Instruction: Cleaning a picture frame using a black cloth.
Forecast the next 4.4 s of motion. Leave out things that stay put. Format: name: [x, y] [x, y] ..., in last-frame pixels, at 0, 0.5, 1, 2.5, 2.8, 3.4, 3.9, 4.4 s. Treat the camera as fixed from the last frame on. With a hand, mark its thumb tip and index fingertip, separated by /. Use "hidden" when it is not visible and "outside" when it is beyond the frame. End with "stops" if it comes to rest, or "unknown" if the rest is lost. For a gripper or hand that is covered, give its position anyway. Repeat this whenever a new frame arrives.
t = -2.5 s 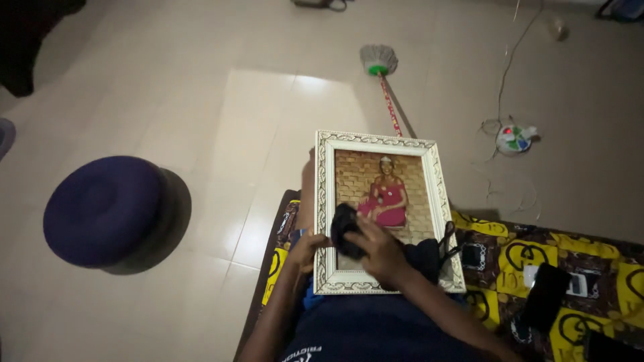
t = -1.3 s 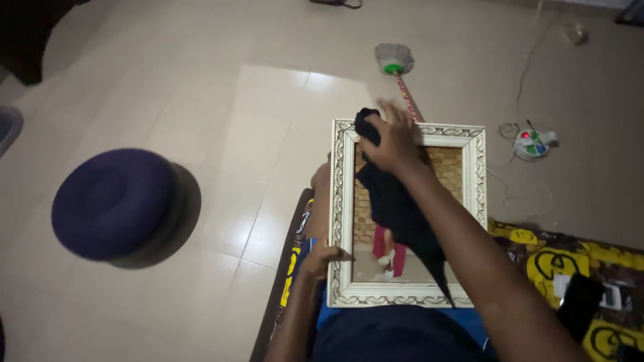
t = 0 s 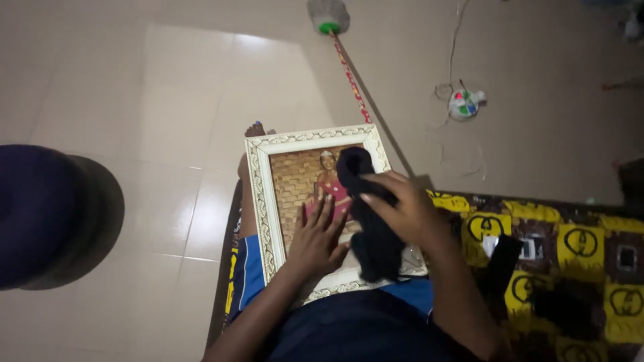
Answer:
black cloth: [372, 216] [381, 206] [372, 180] [355, 173] [376, 191] [396, 251] [399, 258] [363, 259]
left hand: [350, 245]/[343, 208] [351, 247]/[339, 207] [351, 253]/[341, 208] [353, 261]/[341, 207] [351, 260]/[345, 209] [349, 248]/[343, 211] [336, 235]/[340, 206] [338, 207]/[338, 197]
right hand: [372, 209]/[373, 188] [373, 209]/[380, 188] [361, 142]/[365, 139] [344, 146]/[354, 139] [365, 151]/[374, 148] [387, 231]/[392, 222] [400, 269]/[391, 249] [310, 297]/[307, 291]

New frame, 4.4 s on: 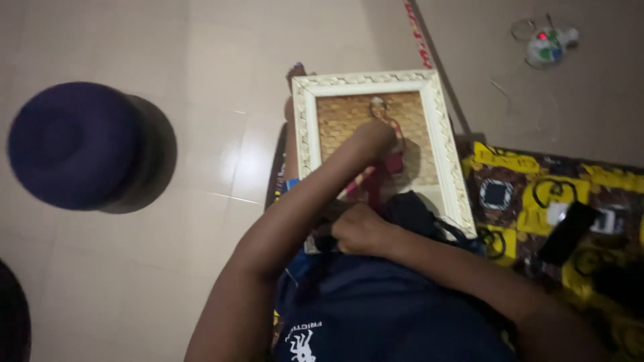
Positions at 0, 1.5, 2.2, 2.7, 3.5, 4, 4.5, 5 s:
white ornate picture frame with portrait: [378, 156] [371, 164] [389, 165] stops
black cloth: [404, 213] [387, 145] [418, 136] [404, 155] [435, 104] [382, 95] [380, 73] [379, 152]
left hand: [381, 159]/[383, 149] [364, 147]/[346, 118] [371, 131]/[382, 118] [376, 129]/[386, 120] [430, 147]/[416, 117] [361, 66]/[376, 98] outside [244, 198]/[267, 199]
right hand: [347, 245]/[345, 238] [351, 108]/[349, 94] [467, 105]/[432, 96] [473, 112]/[452, 102] [488, 83]/[484, 58] [419, 126]/[434, 104] [452, 95]/[462, 69] [525, 187]/[513, 171]

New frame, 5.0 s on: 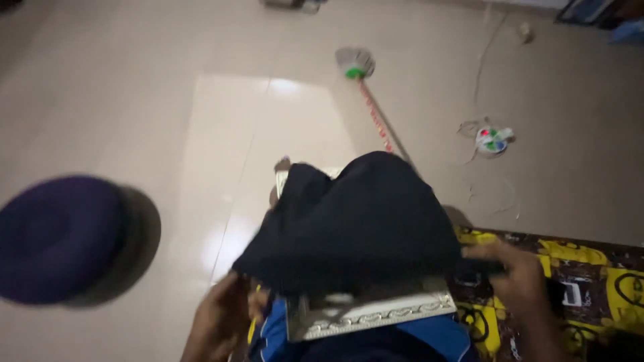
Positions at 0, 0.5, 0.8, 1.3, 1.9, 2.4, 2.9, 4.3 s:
black cloth: [357, 226] [371, 243] [360, 223] [363, 219] [356, 217] [369, 211] [418, 215] [416, 199]
left hand: [231, 271]/[253, 272] [272, 277]/[299, 291] [279, 203]/[292, 196] [298, 221]/[281, 221] [303, 237]/[288, 240] [289, 224]/[284, 222] [319, 201]/[312, 190] [293, 168]/[290, 179]
right hand: [488, 257]/[475, 242] [508, 263]/[499, 244] [437, 198]/[443, 194] [439, 216]/[439, 219] [438, 241]/[441, 243] [466, 229]/[473, 223] [510, 208]/[512, 196] [570, 195]/[588, 180]

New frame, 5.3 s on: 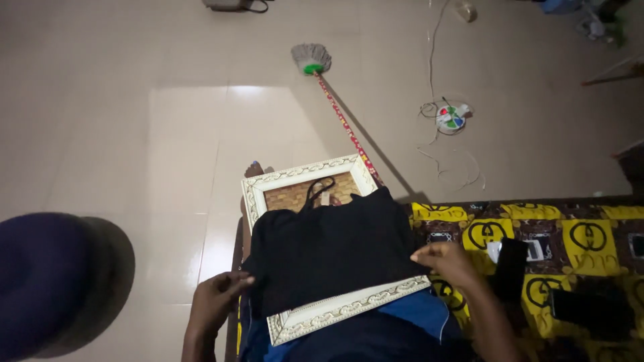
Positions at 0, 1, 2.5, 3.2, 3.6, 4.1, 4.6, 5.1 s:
black cloth: [332, 251] [330, 244] [291, 238] [321, 176] [337, 241] [337, 253] [342, 247] [347, 208]
left hand: [252, 273]/[241, 278] [240, 277]/[241, 284] [312, 177]/[295, 152] [278, 167]/[299, 167] [304, 228]/[284, 206] [307, 242]/[291, 220] [317, 248]/[292, 217] [297, 233]/[276, 215]
right hand: [415, 255]/[415, 255] [433, 226]/[434, 221] [313, 192]/[329, 149] [350, 137]/[342, 135] [382, 217]/[396, 221] [308, 225]/[310, 196] [339, 214]/[341, 202] [330, 218]/[332, 191]

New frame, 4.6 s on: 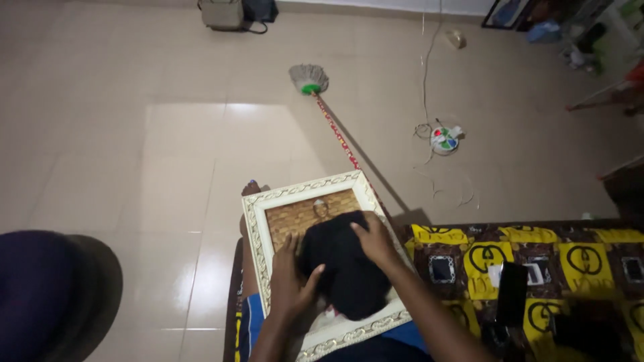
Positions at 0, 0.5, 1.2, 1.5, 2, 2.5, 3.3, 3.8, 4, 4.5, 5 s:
black cloth: [345, 263] [350, 224] [320, 200] [280, 219] [301, 267] [283, 213] [373, 206] [347, 233] [334, 236] [325, 253] [328, 263]
left hand: [322, 265]/[297, 234] [301, 250]/[280, 231] [279, 243]/[257, 230] [256, 253]/[237, 236] [266, 250]/[252, 229] [273, 251]/[261, 227] [285, 250]/[280, 232] [304, 254]/[290, 230] [297, 250]/[298, 227] [293, 254]/[294, 237] [293, 276]/[300, 257]
right hand: [342, 230]/[344, 218] [333, 234]/[335, 207] [303, 197]/[305, 177] [267, 220]/[265, 199] [281, 281]/[272, 256] [267, 223]/[260, 200] [371, 193]/[363, 190] [331, 241]/[322, 215] [324, 242]/[318, 221] [338, 241]/[328, 220] [368, 228]/[357, 242]

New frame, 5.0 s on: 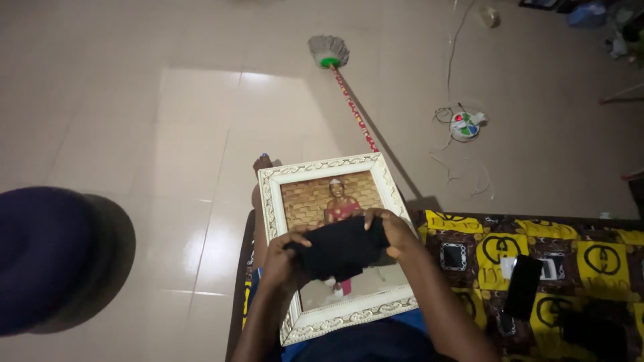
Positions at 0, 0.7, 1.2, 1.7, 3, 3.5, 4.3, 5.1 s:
black cloth: [340, 247] [332, 230] [385, 228] [374, 191] [325, 304] [390, 231] [385, 212] [347, 202]
left hand: [304, 257]/[312, 239] [308, 245]/[304, 224] [322, 255]/[323, 239] [332, 264]/[322, 235] [315, 243]/[297, 217] [321, 245]/[307, 217] [316, 246]/[305, 220] [366, 258]/[341, 224]
right hand: [383, 216]/[370, 229] [324, 258]/[317, 218] [381, 232]/[383, 211] [376, 190]/[383, 178] [341, 312]/[331, 292] [388, 231]/[397, 216] [380, 209]/[386, 199] [330, 205]/[348, 192]

